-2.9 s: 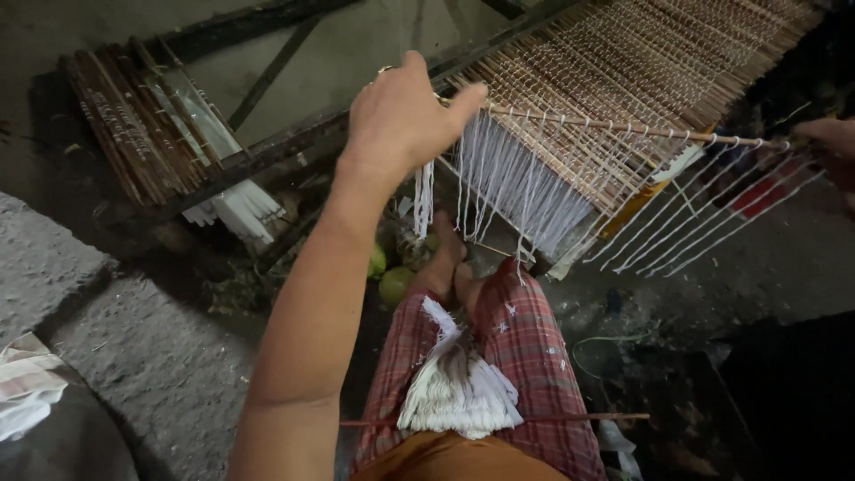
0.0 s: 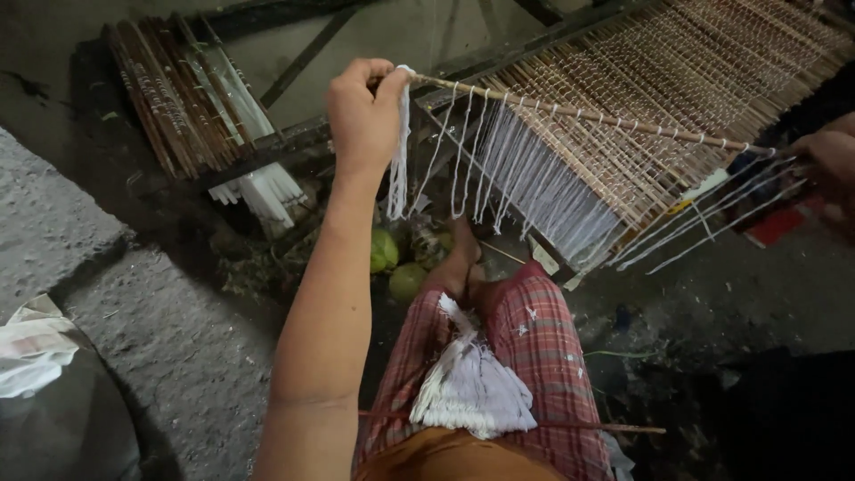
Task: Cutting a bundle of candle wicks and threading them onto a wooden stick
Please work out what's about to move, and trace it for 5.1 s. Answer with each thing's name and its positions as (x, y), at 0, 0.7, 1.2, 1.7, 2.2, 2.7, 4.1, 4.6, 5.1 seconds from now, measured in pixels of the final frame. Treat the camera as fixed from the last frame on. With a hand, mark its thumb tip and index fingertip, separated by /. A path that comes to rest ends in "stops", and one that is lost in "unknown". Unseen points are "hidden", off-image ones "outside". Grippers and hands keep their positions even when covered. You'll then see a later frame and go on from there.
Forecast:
wooden stick with evenly spaced wicks: (594, 118) (577, 117) (585, 117) (593, 117) (552, 142) (552, 146) (582, 183) stops
small bundle of white wicks: (399, 147) (390, 156) (395, 180) (435, 290) (429, 289) (430, 284) hidden hidden (457, 264)
left hand: (402, 69)/(399, 79) (366, 83)/(378, 91) (386, 176)/(393, 184) (460, 295)/(457, 306) stops

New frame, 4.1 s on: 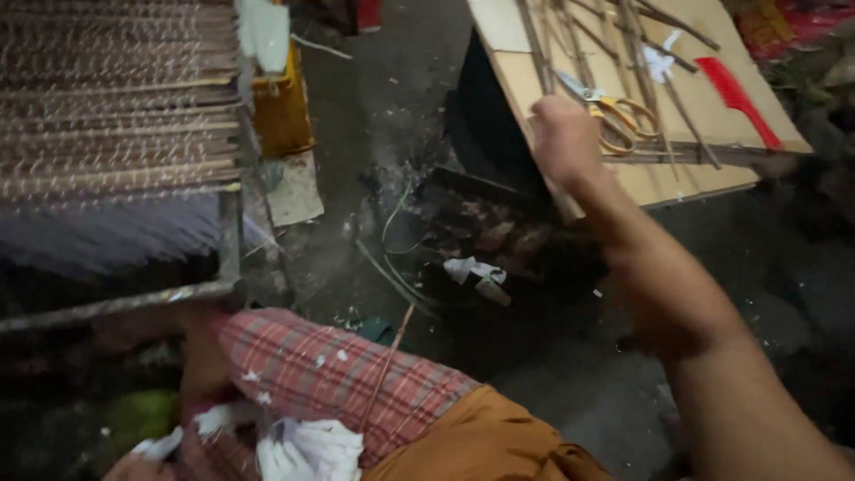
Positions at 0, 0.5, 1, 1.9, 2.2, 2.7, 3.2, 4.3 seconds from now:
light brown wooden stick: (655, 158) (695, 155) (707, 162) (300, 383) (313, 366) (238, 429) (236, 470) outside
reddish stick with thick bundle of white wicks: (310, 450) (310, 450) (310, 450) (310, 450) (310, 450) (310, 450) (336, 463) (239, 464)
small bundle of white wicks: hidden hidden (131, 456) outside outside (223, 454) (305, 396) (276, 382)
right hand: (526, 119)/(530, 113) (647, 133)/(656, 124) (595, 180)/(592, 188) (439, 319)/(429, 310) (447, 313)/(437, 306) (400, 356)/(401, 357) (381, 373)/(400, 363) (354, 362)/(359, 364)

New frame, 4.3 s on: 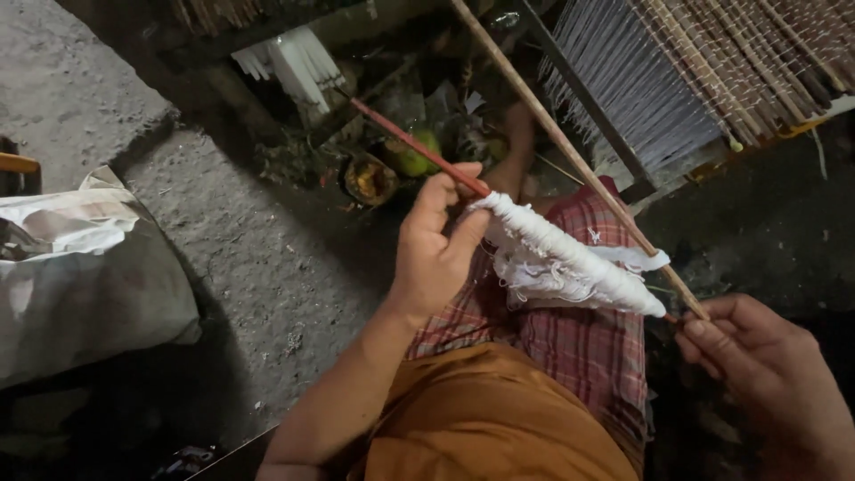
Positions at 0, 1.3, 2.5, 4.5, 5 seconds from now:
light brown wooden stick: (574, 160) (567, 190) (518, 296) hidden hidden
reddish stick with thick bundle of white wicks: (554, 254) (559, 274) (536, 347) (569, 340) (569, 340)
small bundle of white wicks: (628, 258) (620, 277) (571, 312) (641, 203) (722, 188)
left hand: (481, 209)/(476, 171) (441, 187)/(392, 146) (389, 194)/(394, 198) (557, 257)/(551, 240) (531, 318)/(531, 321)
right hand: (690, 324)/(681, 328) (679, 342)/(672, 348) (642, 398)/(638, 378) (731, 242)/(719, 216) unknown

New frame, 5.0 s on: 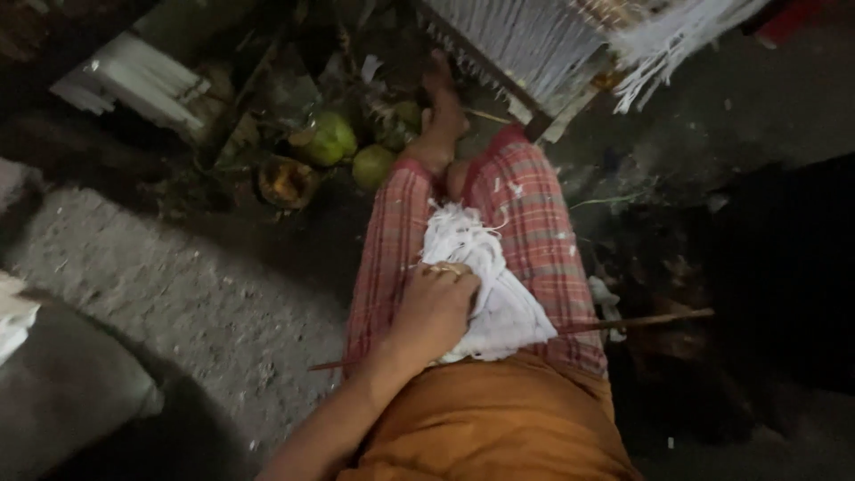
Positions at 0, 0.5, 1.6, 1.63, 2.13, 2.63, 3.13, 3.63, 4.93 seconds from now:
light brown wooden stick: hidden hidden outside outside outside outside outside (340, 5) (410, 420)
small bundle of white wicks: (595, 121) (669, 81) (587, 77) (600, 64) (552, 102) (600, 65) (575, 71) (513, 65) (444, 270)
left hand: (468, 294)/(470, 296) (590, 137)/(595, 86) (531, 124)/(528, 120) (518, 131)/(512, 140) (452, 183)/(463, 197) (458, 152)/(464, 139) (439, 203)/(459, 189) (477, 200)/(506, 216) (449, 150)/(453, 162)

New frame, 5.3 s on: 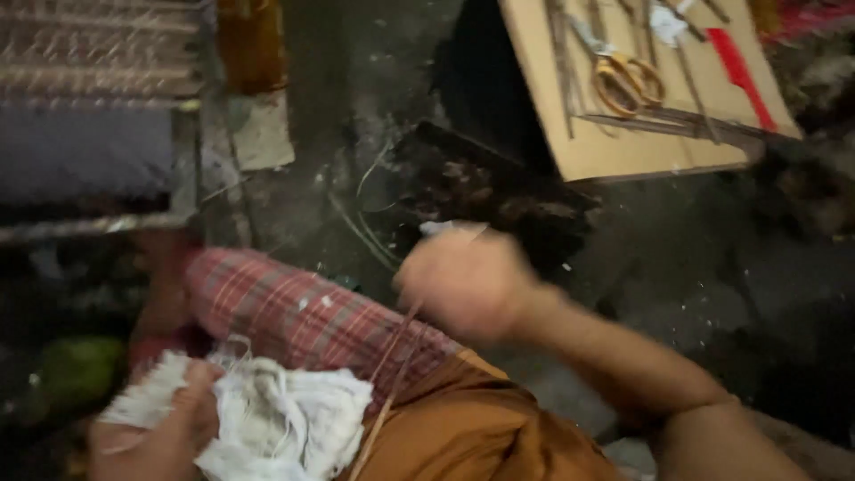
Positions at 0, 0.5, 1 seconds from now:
small bundle of white wicks: (154, 394) (227, 371) (236, 452)
left hand: (204, 363)/(207, 393) (260, 355)/(264, 366) (234, 354)/(228, 381)
right hand: (448, 292)/(413, 292) (615, 88)/(628, 87) unknown

